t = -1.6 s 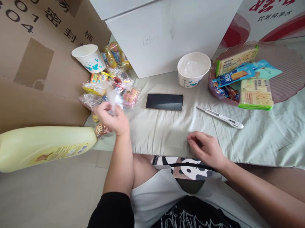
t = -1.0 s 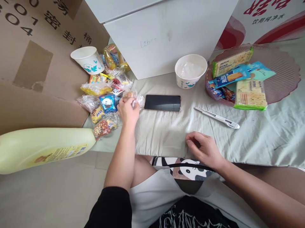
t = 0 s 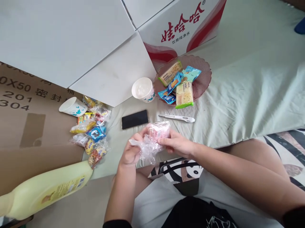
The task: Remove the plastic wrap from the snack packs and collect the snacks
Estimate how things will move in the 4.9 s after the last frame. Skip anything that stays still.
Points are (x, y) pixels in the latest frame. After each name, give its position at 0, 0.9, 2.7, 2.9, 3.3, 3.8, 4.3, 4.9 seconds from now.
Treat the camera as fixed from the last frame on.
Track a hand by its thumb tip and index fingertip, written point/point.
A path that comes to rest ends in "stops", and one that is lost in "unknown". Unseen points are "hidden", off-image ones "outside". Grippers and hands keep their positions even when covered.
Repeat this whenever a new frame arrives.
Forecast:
pink snack pack: (159, 132) (164, 120) (146, 124) (145, 125) (143, 128) (152, 130) stops
crumpled clear plastic wrap: (147, 149) (140, 89) stops
clear plastic wrap sheet: (159, 132) (162, 123) (146, 125) (146, 127) (146, 133) (154, 137) (156, 142) (156, 144)
white utility knife: (179, 118) (179, 118) (156, 125) (154, 128) (165, 115) (150, 113) stops
left hand: (141, 147)/(141, 147) (145, 102)/(145, 102) (141, 125)/(143, 115) unknown
right hand: (154, 141)/(154, 137) (160, 127)/(160, 122) (159, 130)/(159, 134) (158, 133)/(160, 141) (169, 123)/(166, 114) (158, 144)/(154, 139) (158, 143)/(155, 141) (160, 138)/(154, 136)

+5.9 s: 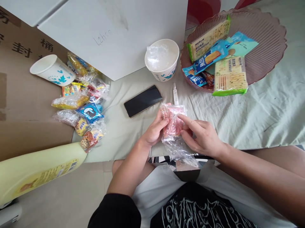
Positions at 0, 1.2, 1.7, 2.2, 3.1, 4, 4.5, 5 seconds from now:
pink snack pack: (173, 121) (176, 117) (174, 123) (168, 121) (160, 117) (180, 118) (194, 115) (222, 79)
clear plastic wrap sheet: (176, 137) (182, 127) (182, 122) (173, 123) (174, 129) (179, 115) (161, 122) (153, 123)
left hand: (170, 118)/(171, 105) (171, 125)/(172, 115) (176, 136)/(169, 110) (169, 125)/(163, 107) (156, 113)/(160, 110) (168, 115)/(169, 119) (140, 105)/(141, 119) (142, 102)/(141, 115)
right hand: (184, 130)/(175, 117) (180, 126)/(184, 108) (181, 127)/(179, 120) (187, 118)/(188, 123) (191, 112)/(198, 109) (181, 122)/(176, 117) (194, 114)/(179, 112) (219, 98)/(238, 68)

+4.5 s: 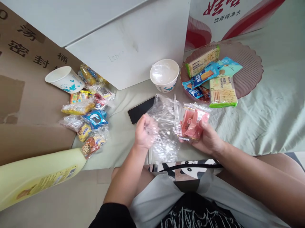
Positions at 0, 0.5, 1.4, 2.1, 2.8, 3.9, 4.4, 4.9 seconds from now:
pink snack pack: (193, 123) (215, 93) (233, 60) stops
clear plastic wrap sheet: (163, 129) (156, 129) (180, 130) (162, 126) (162, 122) (173, 126) (170, 125) (170, 122)
left hand: (145, 112)/(146, 126) (147, 111)/(145, 122) (149, 114)/(153, 111) (145, 114)/(152, 109) (149, 124)/(153, 117) (153, 126)/(154, 115) (143, 115)/(136, 106) (153, 123)/(150, 112)
right hand: (194, 122)/(180, 120) (214, 109)/(227, 86) (181, 123)/(188, 122) (183, 125)/(180, 111) (184, 127)/(187, 108) (193, 116)/(192, 110) (204, 120)/(200, 126) (192, 122)/(188, 112)

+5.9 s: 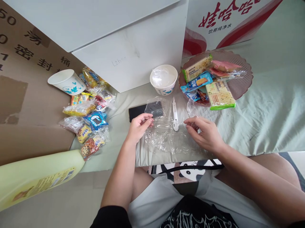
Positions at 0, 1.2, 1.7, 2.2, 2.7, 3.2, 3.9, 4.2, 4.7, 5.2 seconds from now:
clear plastic wrap sheet: (168, 128) (164, 127) (163, 127) (173, 139) (164, 149) (170, 130) (170, 130) (169, 130) (171, 131) (172, 135)
left hand: (154, 120)/(152, 117) (147, 124)/(145, 118) (140, 117)/(139, 117) (139, 117)/(138, 121) (151, 126)/(154, 125) (164, 126)/(149, 109) (163, 129)/(156, 112) (166, 134)/(164, 124) (166, 135)/(167, 133) (168, 138)/(168, 138)
right hand: (188, 125)/(184, 125) (191, 124)/(184, 119) (191, 122)/(188, 123) (190, 133)/(181, 131) (175, 154)/(165, 129) (181, 131)/(175, 118) (180, 130)/(173, 132) (178, 133)/(173, 125) (180, 132)/(175, 133) (180, 136)/(180, 138)

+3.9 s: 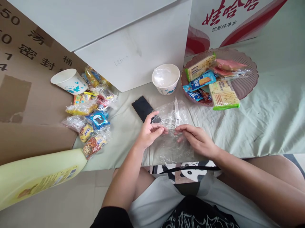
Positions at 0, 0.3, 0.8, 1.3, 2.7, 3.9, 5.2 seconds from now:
clear plastic wrap sheet: (172, 130) (171, 130) (173, 131) (175, 135) (172, 133) (159, 76) (167, 78)
left hand: (165, 129)/(158, 111) (168, 133)/(166, 124) (168, 135)/(168, 133) (170, 138)/(170, 138) (152, 128)/(154, 133) (154, 77)/(151, 71) (144, 120)/(146, 124)
right hand: (182, 130)/(174, 132) (180, 133)/(174, 124) (182, 132)/(177, 133) (182, 137)/(182, 138) (185, 138)/(186, 138) (183, 130)/(181, 130) (182, 135)/(181, 136)

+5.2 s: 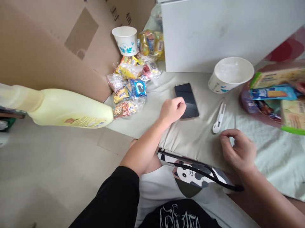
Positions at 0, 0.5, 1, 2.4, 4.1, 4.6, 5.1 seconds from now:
white utility knife: (219, 118) hidden hidden (220, 113) (237, 133) (226, 128) (230, 126)
blue plastic-wrapped snack pack: (138, 87) (136, 88) (217, 120) (208, 113) (212, 113) (219, 120) (215, 114)
right hand: (222, 135)/(219, 135) (133, 101)/(133, 92) (221, 125)/(214, 110) (223, 128)/(219, 122) (252, 129)/(233, 134) (222, 126)/(231, 133) (237, 125)/(230, 129)

